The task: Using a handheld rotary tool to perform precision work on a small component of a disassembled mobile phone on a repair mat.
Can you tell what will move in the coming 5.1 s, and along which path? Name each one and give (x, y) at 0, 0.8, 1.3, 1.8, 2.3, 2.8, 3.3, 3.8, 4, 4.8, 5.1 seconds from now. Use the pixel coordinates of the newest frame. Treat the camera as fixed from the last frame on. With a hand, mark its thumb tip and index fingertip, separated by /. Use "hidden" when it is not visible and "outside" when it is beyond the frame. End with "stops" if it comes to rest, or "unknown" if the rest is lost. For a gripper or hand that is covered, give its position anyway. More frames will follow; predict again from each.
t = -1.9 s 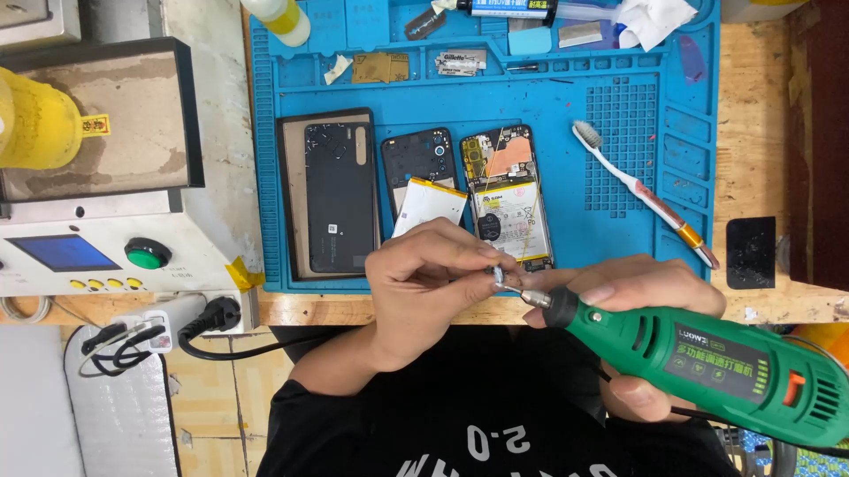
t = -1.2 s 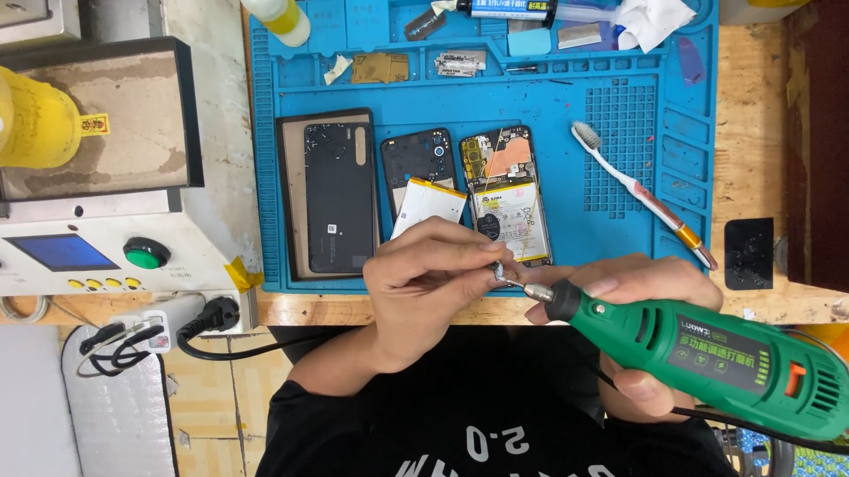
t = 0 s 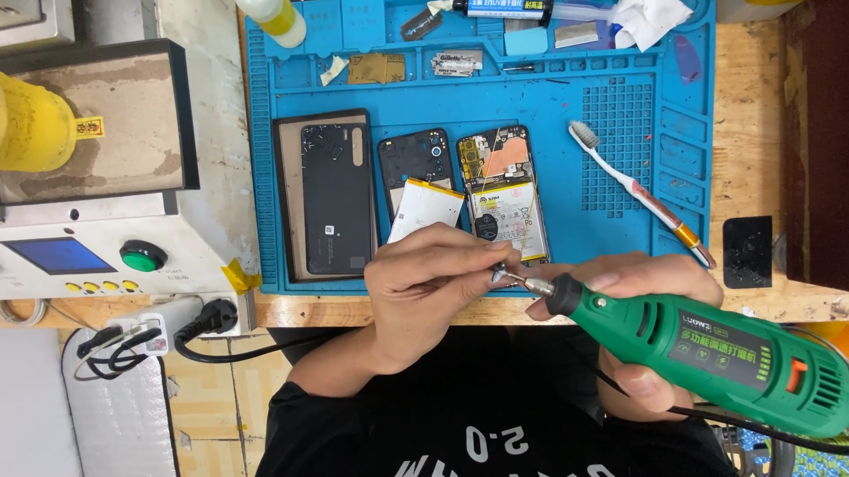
green rotary tool: (703, 352) (701, 351) (702, 348) (706, 353) (699, 354) (698, 358) (692, 357) (785, 346) (816, 307) (790, 350) (768, 416)
small metallic phone component: (499, 273) (498, 271) (498, 275) (497, 276) (496, 275) (494, 275) (493, 273) (494, 273) (500, 261) (551, 297) (507, 299)
left hand: (497, 279)/(494, 252) (492, 272)/(496, 251) (497, 276)/(498, 256) (500, 277)/(500, 256) (496, 274)/(497, 254) (497, 275)/(493, 255) (497, 275)/(493, 255) (503, 284)/(503, 259) (514, 280)/(513, 245) (561, 324)/(542, 279) (532, 324)/(515, 281)
right hand: (634, 371)/(604, 291) (630, 380)/(596, 292) (627, 371)/(608, 287) (632, 377)/(604, 289) (613, 373)/(596, 285) (614, 385)/(592, 297) (606, 374)/(594, 293) (749, 392)/(709, 290) (779, 317)/(729, 237) (750, 353)/(699, 248) (708, 433)/(672, 309)

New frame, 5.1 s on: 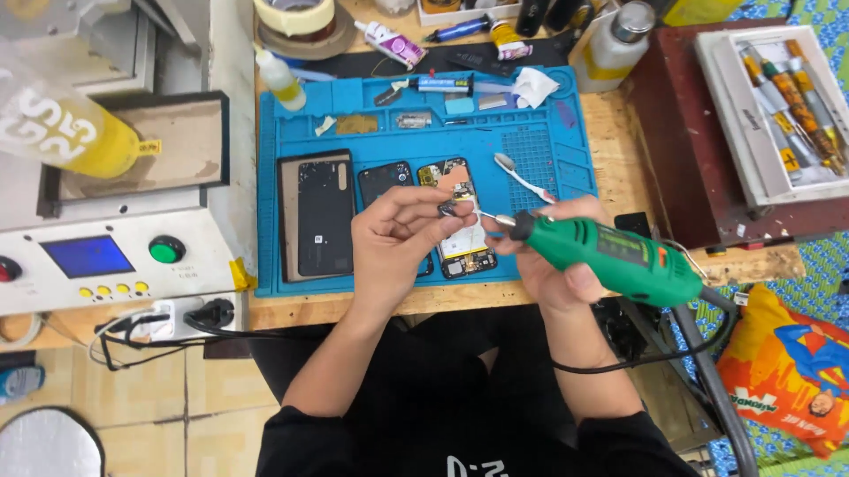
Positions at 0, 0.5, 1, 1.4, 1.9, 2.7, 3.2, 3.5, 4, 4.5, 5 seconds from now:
green rotary tool: (606, 256) (559, 253) (549, 243) (546, 241) (549, 240) stops
left hand: (466, 223)/(452, 195) (446, 225)/(441, 196) (448, 232)/(438, 200) (442, 225)/(434, 196) (439, 221)/(434, 196) (439, 221)/(434, 196) (440, 220)/(432, 195) (442, 221)/(433, 194) (444, 221)/(435, 195) (446, 222)/(437, 196) (442, 223)/(440, 203)
right hand: (576, 272)/(548, 210) (541, 288)/(520, 231) (523, 271)/(511, 223) (518, 272)/(506, 218) (520, 269)/(508, 219) stops

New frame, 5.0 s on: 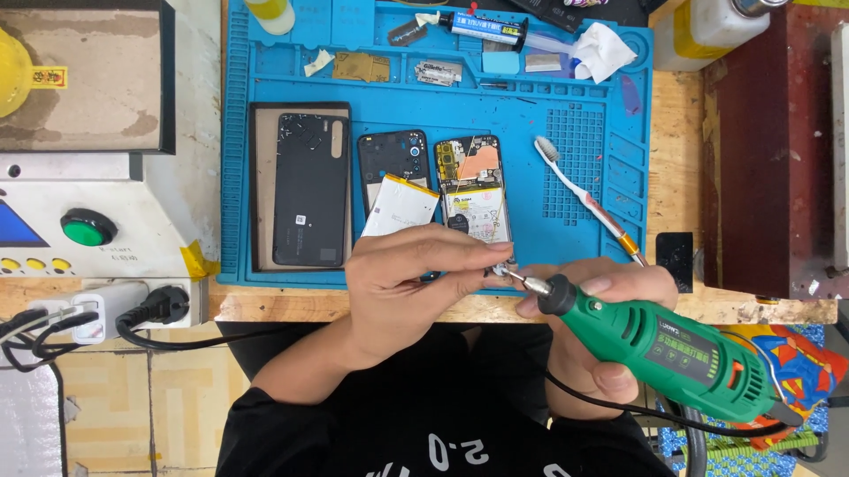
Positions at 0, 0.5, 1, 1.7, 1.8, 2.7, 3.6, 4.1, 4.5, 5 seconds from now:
green rotary tool: (667, 348) (664, 347) (675, 354) (672, 345) (669, 348) (673, 343) (668, 345) (670, 347) (672, 344) (688, 346)
right hand: (608, 372)/(597, 290) (605, 364)/(596, 294) (618, 378)/(611, 296) (612, 368)/(597, 290) (608, 368)/(594, 290) (617, 368)/(597, 287) (609, 366)/(595, 287) (609, 369)/(595, 290) (613, 361)/(600, 283) (633, 382)/(616, 293)

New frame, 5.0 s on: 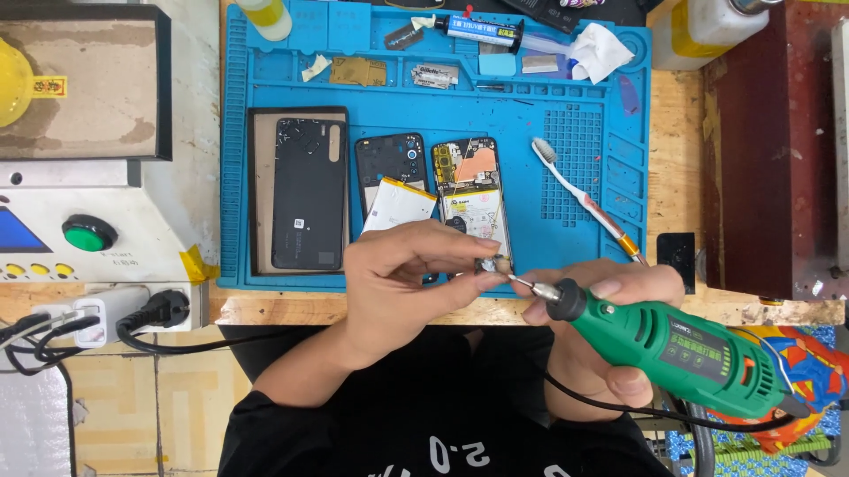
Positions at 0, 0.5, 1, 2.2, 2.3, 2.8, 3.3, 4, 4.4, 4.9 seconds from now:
green rotary tool: (679, 348) (685, 350) (688, 328) (661, 343) stops
small metallic phone component: (486, 265) (481, 253) (487, 237) (489, 256) (488, 255) (488, 257) (488, 255) (486, 262) stops
left hand: (495, 284)/(484, 245) (492, 280)/(472, 240) (504, 263)/(495, 222) (489, 265)/(491, 236) (489, 268)/(488, 234) (486, 270)/(490, 234) (486, 270)/(487, 236) stops
right hand: (625, 385)/(608, 295) (625, 368)/(614, 291) (624, 338)/(618, 271) (599, 364)/(584, 284) (596, 361)/(580, 286) (593, 359)/(581, 283) (591, 364)/(579, 287) (594, 370)/(580, 288) (596, 374)/(580, 289) (589, 371)/(583, 288)

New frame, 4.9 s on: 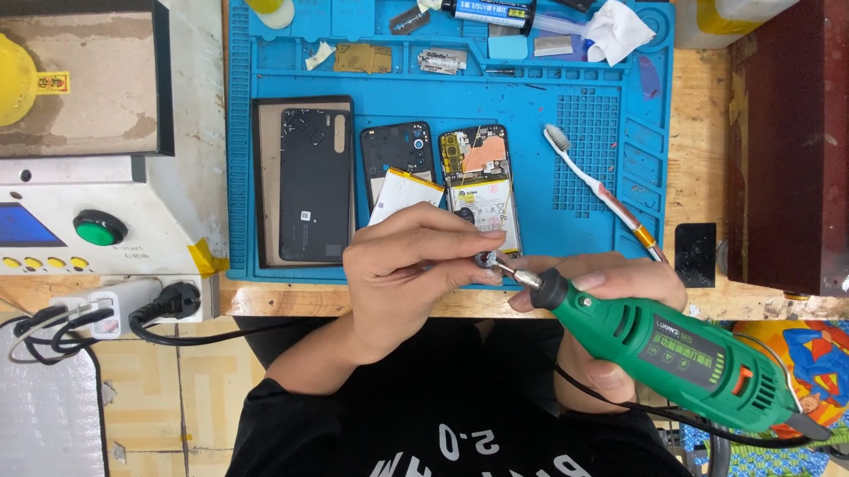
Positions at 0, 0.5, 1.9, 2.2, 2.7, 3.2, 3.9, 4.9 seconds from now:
right hand: (595, 373)/(590, 287) (593, 380)/(589, 286) (590, 373)/(590, 283) (599, 374)/(598, 280) (587, 382)/(589, 287) (602, 367)/(603, 286) (607, 365)/(607, 282) (617, 370)/(617, 287)

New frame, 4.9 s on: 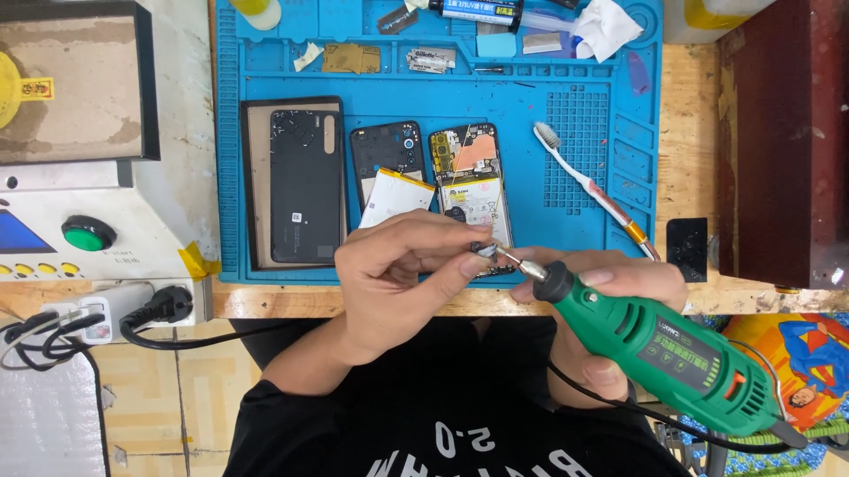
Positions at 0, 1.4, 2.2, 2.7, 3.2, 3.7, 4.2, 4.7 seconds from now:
right hand: (602, 366)/(601, 283) (592, 375)/(598, 284) (587, 368)/(595, 283) (580, 377)/(592, 283) (580, 378)/(588, 285) (585, 379)/(592, 283) (575, 366)/(593, 282) (577, 375)/(593, 285)

